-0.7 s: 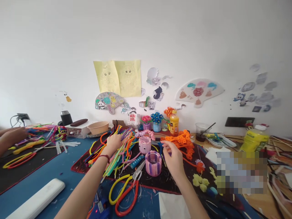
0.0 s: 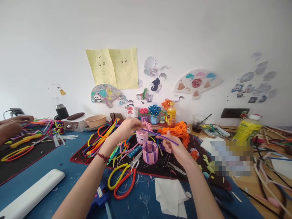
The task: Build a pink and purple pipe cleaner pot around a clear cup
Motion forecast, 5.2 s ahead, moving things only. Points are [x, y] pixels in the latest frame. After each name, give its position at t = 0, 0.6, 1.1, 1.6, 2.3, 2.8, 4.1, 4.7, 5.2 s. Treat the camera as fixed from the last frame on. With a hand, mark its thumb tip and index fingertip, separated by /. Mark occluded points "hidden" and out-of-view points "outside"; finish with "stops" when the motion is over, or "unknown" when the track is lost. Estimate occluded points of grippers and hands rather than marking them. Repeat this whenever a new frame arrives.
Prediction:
purple pipe cleaner: [159, 135] [152, 133] [112, 119] hidden hidden hidden hidden hidden hidden
pale yellow pipe cleaner: hidden hidden hidden hidden hidden hidden hidden [152, 136] [150, 141]
left hand: [143, 128]/[141, 129] [143, 125]/[141, 128] [110, 120]/[109, 120] [114, 137]/[112, 133] [115, 144]/[114, 140] [108, 136]/[105, 133] [93, 120]/[98, 122] [140, 131]/[140, 131] [145, 146]/[141, 141]
right hand: [165, 132]/[159, 141] [158, 142]/[160, 149] [156, 143]/[156, 146] [155, 143]/[156, 146] [157, 143]/[155, 143] [158, 143]/[156, 142] [158, 143]/[157, 144] [157, 143]/[154, 155] [153, 144]/[157, 164]

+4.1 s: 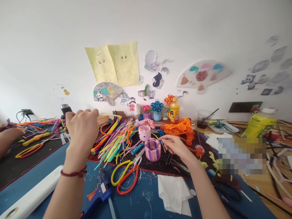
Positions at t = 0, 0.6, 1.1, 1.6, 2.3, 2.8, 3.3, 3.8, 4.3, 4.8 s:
pink and purple striped pot: [153, 150] [153, 150] [152, 149] [149, 131] [151, 142] [153, 151] [159, 159] stops
pale yellow pipe cleaner: hidden [154, 133] [152, 138] [151, 132] [158, 159] [151, 139] [147, 124] hidden hidden hidden
left hand: [93, 118]/[98, 120] [141, 127]/[141, 128] [147, 142]/[143, 138] [141, 139]/[141, 138] [141, 162]/[149, 159] [141, 150]/[144, 153] [132, 136]/[134, 143] [117, 139]/[114, 136] [110, 136]/[106, 135] [97, 120]/[92, 126]
right hand: [160, 140]/[159, 141] [158, 140]/[156, 152] [155, 141]/[159, 161] [158, 136]/[152, 143] [158, 143]/[147, 142] [155, 144]/[161, 164] [166, 137]/[167, 145] [167, 136]/[166, 144] [166, 137]/[166, 147] [166, 140]/[165, 149]

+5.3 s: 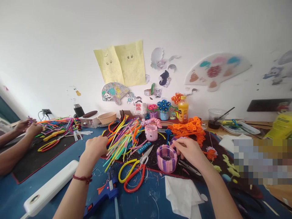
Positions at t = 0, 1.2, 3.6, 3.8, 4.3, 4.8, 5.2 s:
pink and purple striped pot: [167, 159] [164, 152] stops
blue hot glue gun: [108, 189] [108, 189] hidden hidden hidden hidden [88, 176]
left hand: [109, 149]/[107, 145] [139, 130]/[134, 135] unknown
right hand: [174, 142]/[173, 151] [163, 161]/[162, 133] [166, 160]/[164, 140] stops

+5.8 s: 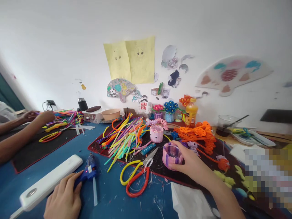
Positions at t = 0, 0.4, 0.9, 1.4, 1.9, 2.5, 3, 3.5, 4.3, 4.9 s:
blue hot glue gun: [88, 173] [95, 171] [95, 170] [91, 172] [93, 170] [91, 173] stops
magenta pipe cleaner: hidden hidden hidden hidden hidden hidden [113, 129] [114, 123] [115, 110] [111, 99]
left hand: [78, 181]/[81, 173] [84, 177]/[89, 170] [83, 174]/[84, 167] [75, 178]/[80, 171] [91, 160]/[93, 156] [109, 145]/[106, 140] [105, 135]/[102, 131] unknown
right hand: [172, 163]/[169, 144] [170, 154]/[171, 138] [170, 156]/[171, 141] [173, 161]/[171, 144] [169, 158]/[169, 138] [169, 151]/[167, 140] [169, 149]/[166, 142] [170, 149]/[166, 145] [172, 149]/[167, 145] [169, 157]/[166, 140]

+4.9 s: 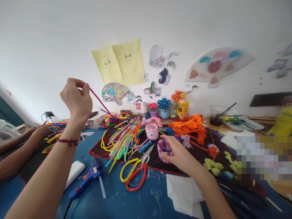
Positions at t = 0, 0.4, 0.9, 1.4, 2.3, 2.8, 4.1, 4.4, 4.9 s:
pink and purple striped pot: [166, 151] [166, 152] [165, 151] [166, 152] [165, 151] [165, 151] [156, 130] [153, 133] [153, 137]
magenta pipe cleaner: [103, 106] [101, 116] [97, 111] [124, 120] [168, 134] [166, 140] [159, 141] [161, 144] [161, 138]
left hand: [88, 87]/[88, 86] [84, 91]/[85, 90] [80, 82]/[79, 81] unknown
right hand: [163, 153]/[160, 137] [163, 154]/[159, 139] [163, 154]/[159, 140] [161, 156]/[159, 140] [174, 141]/[174, 147] [171, 142]/[180, 155] [167, 136]/[160, 132] [165, 138]/[158, 142] [161, 136]/[162, 143]

